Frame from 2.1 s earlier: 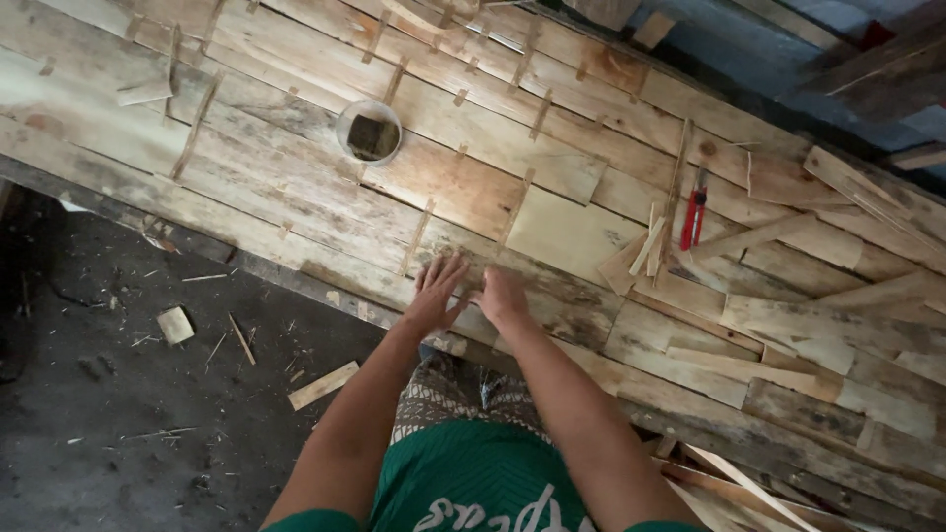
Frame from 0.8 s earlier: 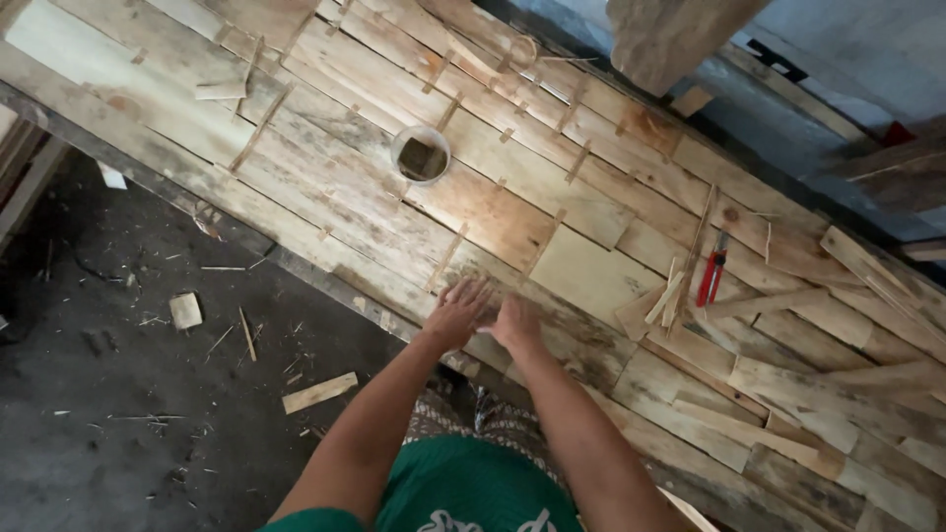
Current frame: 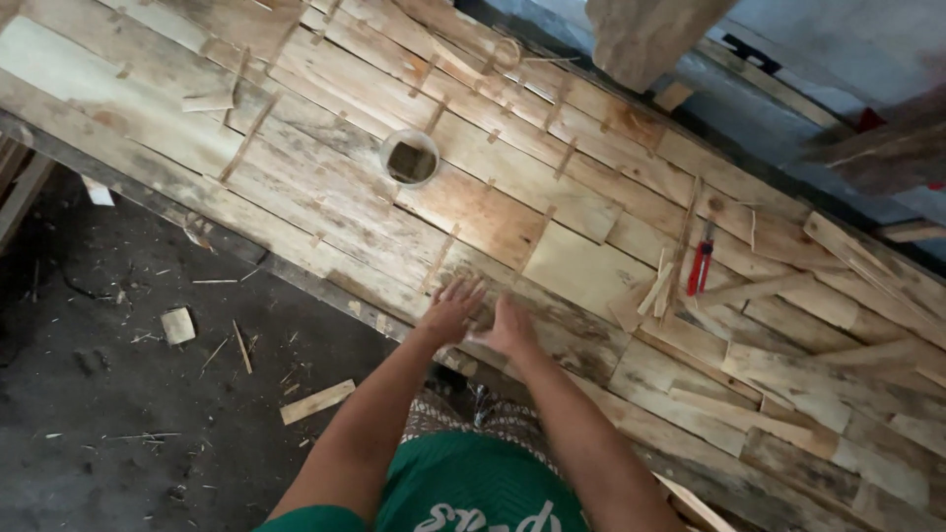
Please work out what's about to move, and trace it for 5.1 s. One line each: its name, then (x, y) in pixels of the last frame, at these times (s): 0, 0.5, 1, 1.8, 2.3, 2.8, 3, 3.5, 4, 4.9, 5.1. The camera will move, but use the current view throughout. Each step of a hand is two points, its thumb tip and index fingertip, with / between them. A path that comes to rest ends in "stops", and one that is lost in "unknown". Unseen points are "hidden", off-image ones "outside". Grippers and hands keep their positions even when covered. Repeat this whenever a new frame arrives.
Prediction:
left hand: (467, 326)/(484, 286) (477, 327)/(481, 288) (476, 328)/(477, 292) (476, 335)/(491, 297) (477, 337)/(489, 296) (486, 326)/(493, 293) (494, 310)/(496, 287) (493, 227)/(480, 231) (423, 24)/(424, 23) outside outside
right hand: (472, 337)/(508, 291) (487, 305)/(504, 311) (475, 319)/(494, 314) (499, 312)/(517, 321) (488, 325)/(511, 319) (504, 313)/(513, 315) (514, 308)/(514, 311) (512, 222)/(520, 236) (469, 67)/(472, 68) outside outside

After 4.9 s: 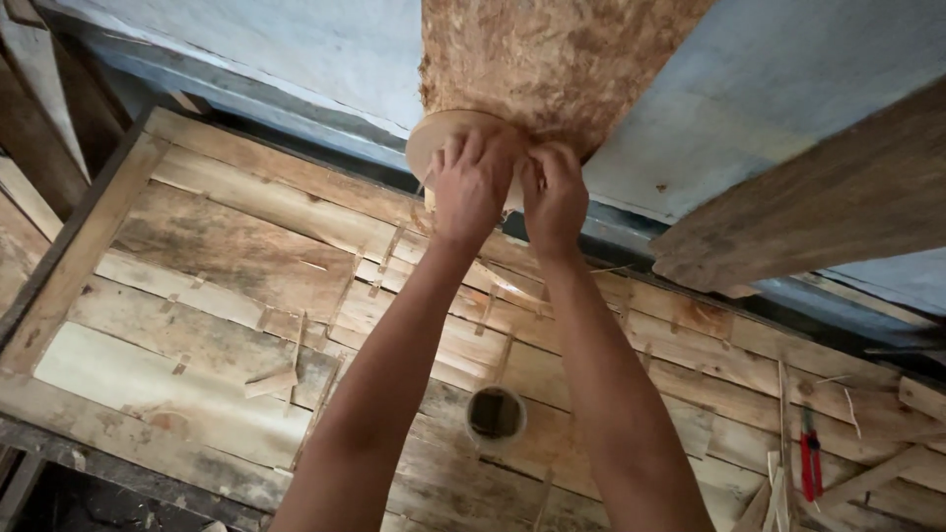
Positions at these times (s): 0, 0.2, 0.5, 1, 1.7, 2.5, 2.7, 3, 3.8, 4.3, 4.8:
clear plastic cup with sponge: (495, 414) (495, 414) (495, 414) (495, 414) (495, 414) (482, 407) (502, 419) (553, 446) (621, 506) (591, 509) (591, 509)
strip of brown paper tape: (503, 281) (503, 281) (499, 212) (500, 231) (413, 283) (384, 378) (398, 393) (419, 415) (458, 431) (466, 429) (489, 422)
left hand: (506, 164)/(506, 142) (509, 184)/(502, 159) (501, 213)/(495, 214) (494, 237)/(494, 238) (458, 299)/(460, 292) (440, 420)/(442, 415) (457, 433)/(459, 426) (496, 464)/(499, 451) (569, 508)/(564, 503) (588, 526)/(585, 520) outside/(623, 529)
right hand: (527, 159)/(533, 150) (521, 176)/(528, 165) (508, 212)/(514, 202) (501, 233)/(504, 232) (488, 279)/(496, 245) (510, 395)/(514, 383) (528, 412)/(531, 400) (570, 435)/(572, 421) (629, 490)/(631, 475) (631, 505)/(633, 484) (719, 497)/(769, 476)

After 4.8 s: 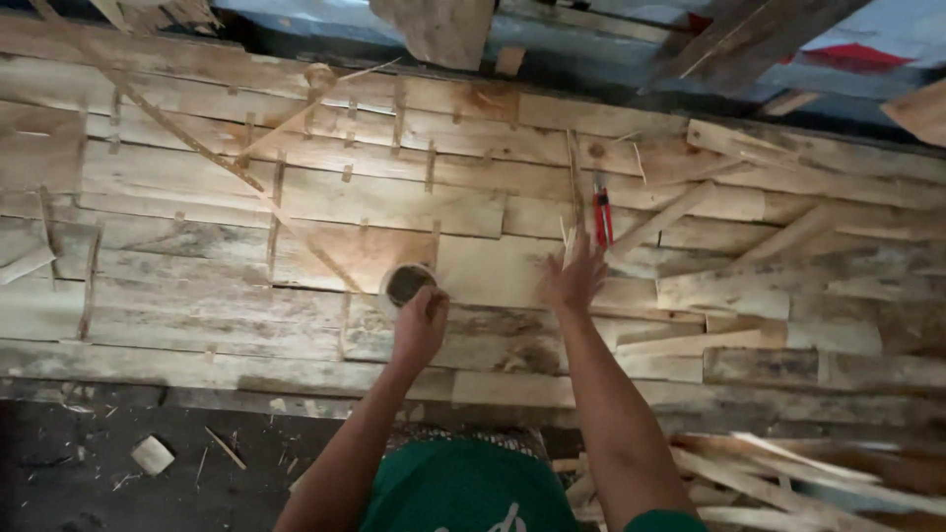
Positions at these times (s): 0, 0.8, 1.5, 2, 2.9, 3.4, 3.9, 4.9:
clear plastic cup with sponge: (408, 285) (408, 285) (408, 285) (408, 285) (408, 285) (408, 285) (394, 282) (492, 250)
strip of brown paper tape: (303, 239) (329, 243) (294, 240) (258, 215) (286, 284) (224, 323) (223, 351) (274, 341)
bunch of wood veneer scraps: (568, 244) (572, 253) (405, 249) (320, 239) (308, 234) stops
left hand: (446, 300)/(441, 298) (451, 288)/(447, 286) (310, 287)/(309, 285) (220, 313)/(222, 304) (225, 307)/(226, 304) (360, 295)/(342, 253) (374, 298)/(375, 297) (423, 289)/(424, 286)
right hand: (547, 258)/(586, 226) (558, 256)/(580, 223) (419, 241)/(428, 207) (340, 241)/(357, 213) (433, 231)/(428, 239) (413, 262)/(414, 267) (421, 268)/(424, 258) (517, 249)/(515, 243)

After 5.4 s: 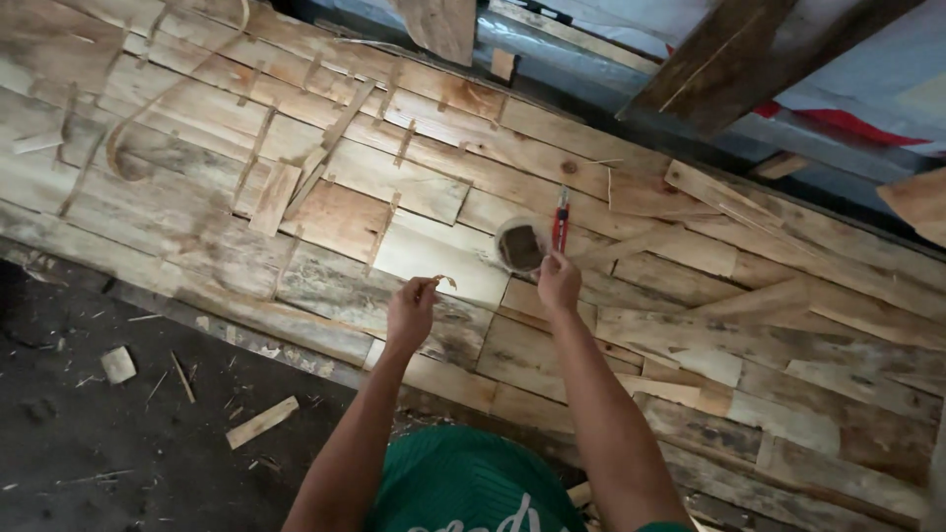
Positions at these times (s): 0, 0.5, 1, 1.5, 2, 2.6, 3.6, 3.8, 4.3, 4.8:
clear plastic cup with sponge: (522, 245) (583, 247) (561, 245) (549, 241) (549, 241) (549, 241) (551, 258) (553, 257) (556, 258) (561, 256)
strip of brown paper tape: (281, 313) (289, 322) (283, 322) (297, 317) (356, 314) (411, 328) (413, 338) (415, 338) (407, 342) (400, 342)
red utility knife: (560, 226) (613, 234) (603, 234) stops
left hand: (432, 285)/(434, 284) (443, 285)/(445, 284) (437, 281)/(439, 280) (461, 277)/(463, 280) (495, 283)/(493, 289) (526, 282)/(518, 292) (542, 276)/(527, 287) (542, 277)/(528, 287) (520, 290)/(504, 302) (497, 302)/(482, 316)
right hand: (548, 255)/(550, 250) (602, 266)/(598, 267) (585, 265)/(591, 257) (493, 283)/(495, 271) (533, 264)/(534, 261) (590, 244)/(591, 245) (538, 271)/(600, 255) (537, 273)/(602, 253) (548, 265)/(604, 250) (552, 261)/(607, 249)

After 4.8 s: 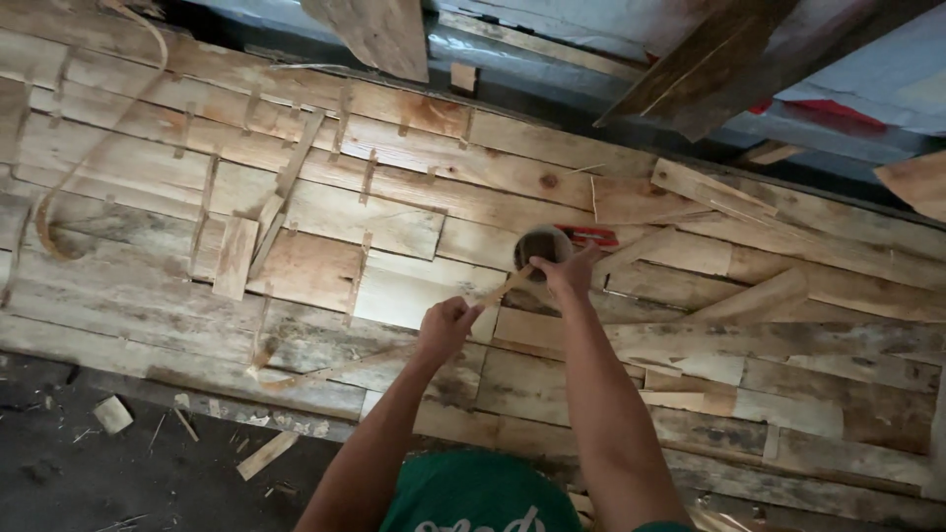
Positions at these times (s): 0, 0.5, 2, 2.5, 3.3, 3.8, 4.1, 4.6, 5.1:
strip of brown paper tape: (384, 358) (389, 354) (430, 299) (429, 322) (427, 327) stops
left hand: (480, 306)/(467, 322) (473, 309)/(463, 325) (423, 319)/(421, 318) (430, 299)/(415, 284) (426, 263)/(443, 234) stops
right hand: (535, 254)/(591, 236) (545, 248)/(592, 232) (460, 229)/(471, 226) (457, 241)/(468, 237) (457, 247)/(467, 242) (449, 243)/(461, 239) (450, 222)/(461, 220) (451, 215)/(461, 212) (451, 212)/(461, 211)

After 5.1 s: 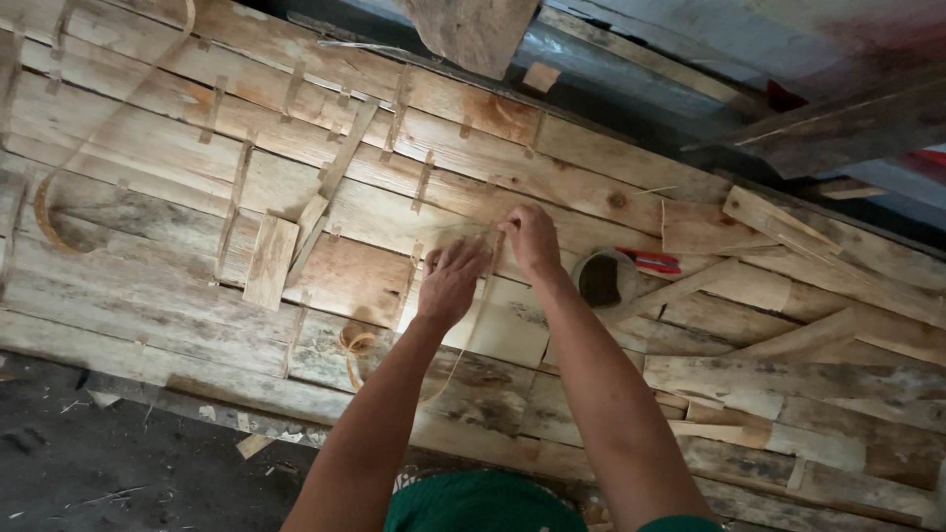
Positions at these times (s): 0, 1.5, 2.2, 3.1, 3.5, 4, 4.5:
right hand: (500, 225)/(511, 225) (502, 217)/(525, 201) (502, 244)/(508, 254) (480, 283)/(477, 299) (476, 284)/(473, 297) (503, 233)/(514, 235) (495, 228)/(509, 244)

